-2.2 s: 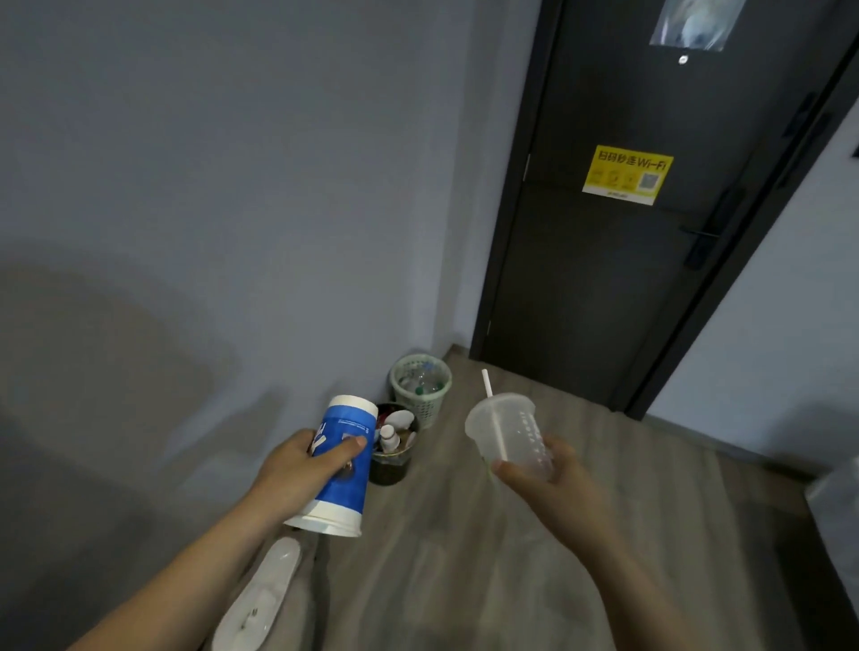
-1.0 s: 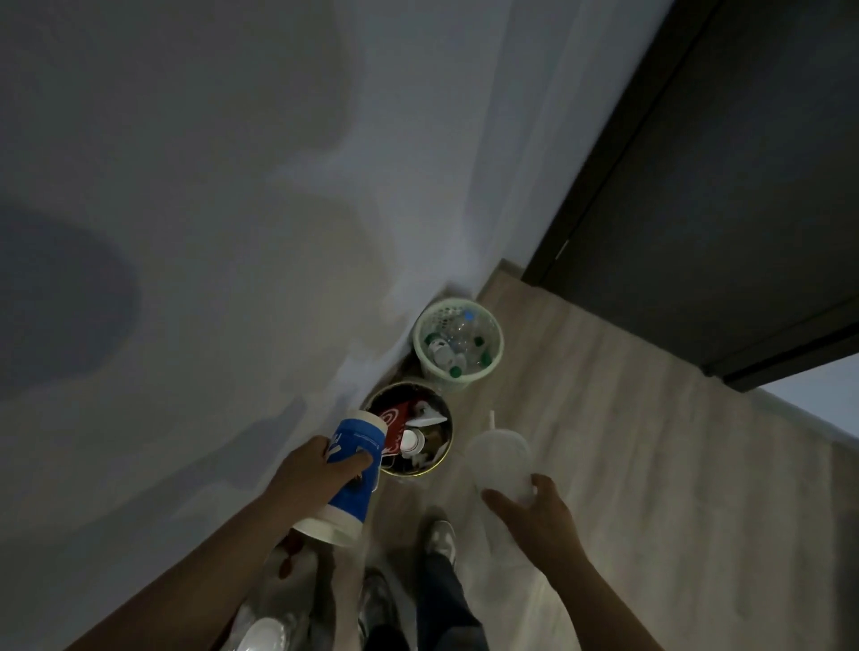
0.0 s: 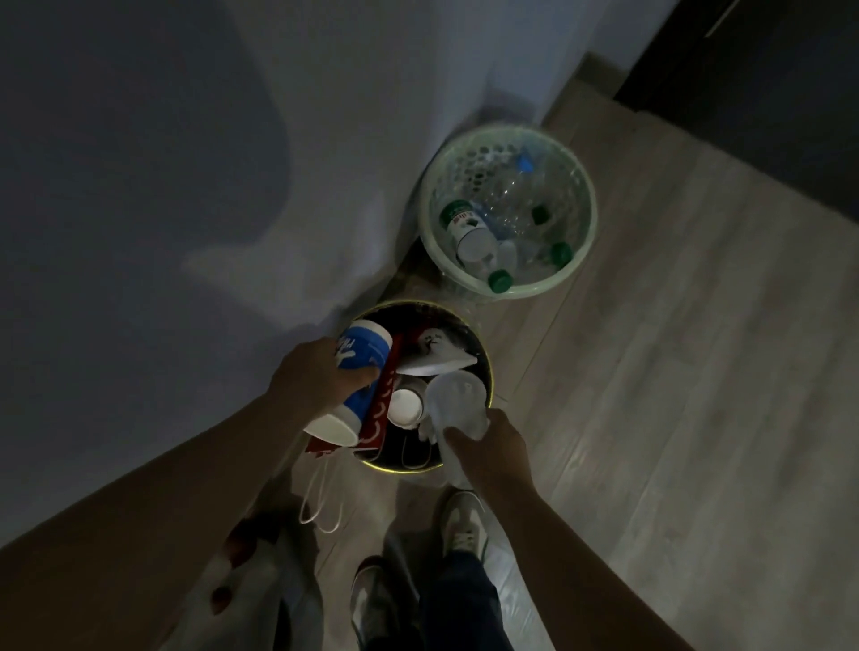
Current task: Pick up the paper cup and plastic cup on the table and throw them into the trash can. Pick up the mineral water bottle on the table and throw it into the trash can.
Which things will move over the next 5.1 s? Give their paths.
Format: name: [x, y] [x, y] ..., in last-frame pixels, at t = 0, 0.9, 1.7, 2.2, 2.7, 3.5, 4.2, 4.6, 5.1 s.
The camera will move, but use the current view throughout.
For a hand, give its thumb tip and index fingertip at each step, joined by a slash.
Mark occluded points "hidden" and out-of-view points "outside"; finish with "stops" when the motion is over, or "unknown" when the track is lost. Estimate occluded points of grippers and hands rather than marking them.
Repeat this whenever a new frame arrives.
blue and white paper cup: [350, 383] [389, 335] hidden hidden hidden hidden hidden hidden hidden
left hand: [378, 370]/[343, 361] [406, 345]/[377, 320] unknown

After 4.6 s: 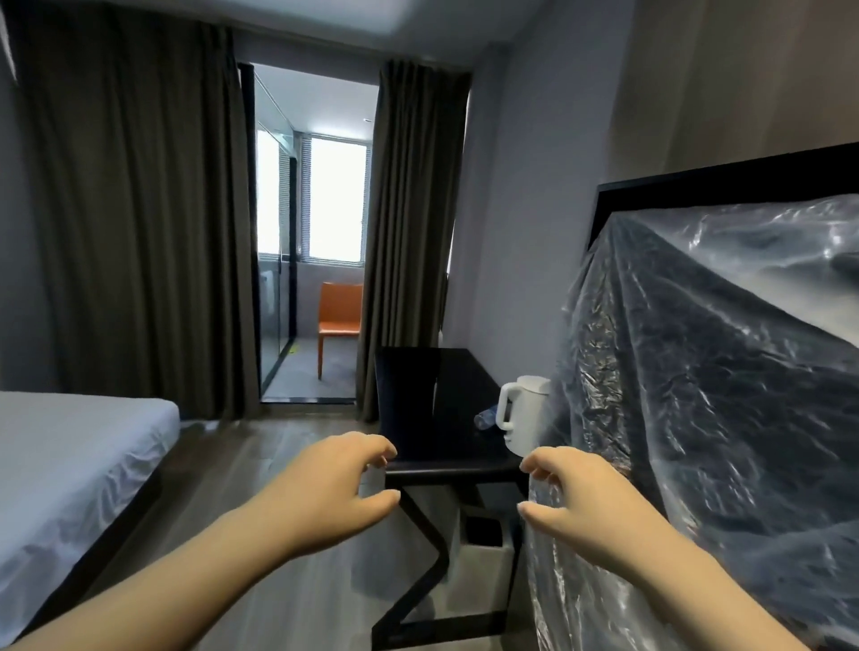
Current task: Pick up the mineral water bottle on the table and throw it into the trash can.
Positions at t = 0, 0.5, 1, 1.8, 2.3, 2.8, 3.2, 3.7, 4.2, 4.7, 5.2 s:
clear water bottle with blue label: [487, 417] [487, 417] [487, 417] [487, 417] [494, 411] [482, 375] [503, 348] [445, 363] [310, 434] hidden hidden
left hand: [408, 486]/[409, 444] [376, 376]/[381, 359] [403, 343]/[406, 333] [429, 360]/[434, 357] [435, 387]/[441, 385] [449, 385]/[459, 384] [471, 372]/[483, 369] [450, 386]/[482, 394] [459, 481]/[507, 511] unknown
right hand: [515, 499]/[512, 463] [444, 401]/[450, 389] [455, 367]/[459, 360] [466, 390]/[479, 390] [474, 413]/[500, 411] [461, 381]/[476, 370] [469, 362]/[495, 345] [414, 396]/[426, 379] [323, 492]/[257, 464] unknown

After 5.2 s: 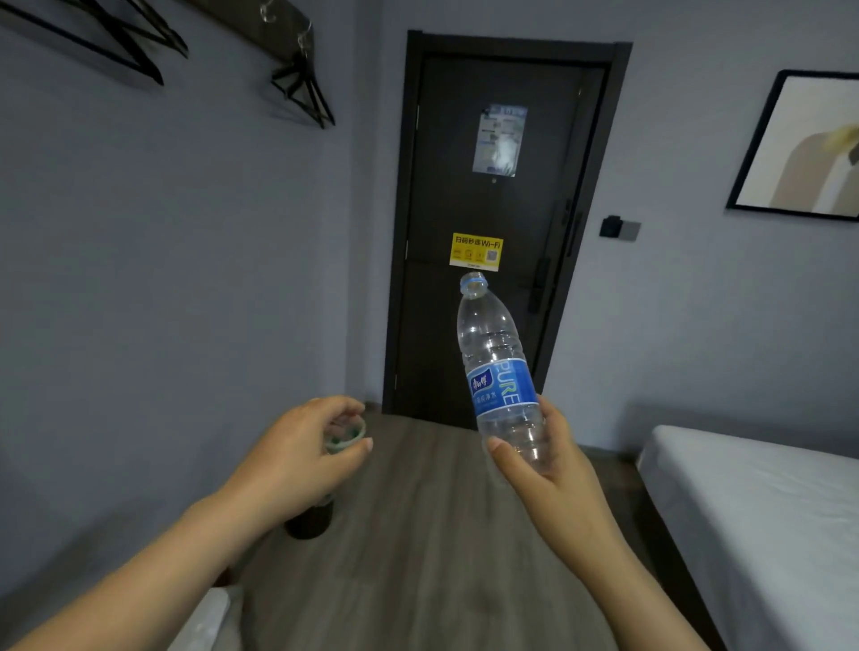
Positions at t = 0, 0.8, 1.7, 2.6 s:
clear water bottle with blue label: [499, 377] [426, 326] [380, 337] [341, 408]
left hand: [372, 444]/[371, 414] [364, 344]/[364, 332] [343, 335]/[338, 337] [317, 422]/[313, 422]
right hand: [492, 441]/[520, 399] [430, 352]/[440, 336] [384, 349]/[393, 345] [341, 416]/[351, 412]

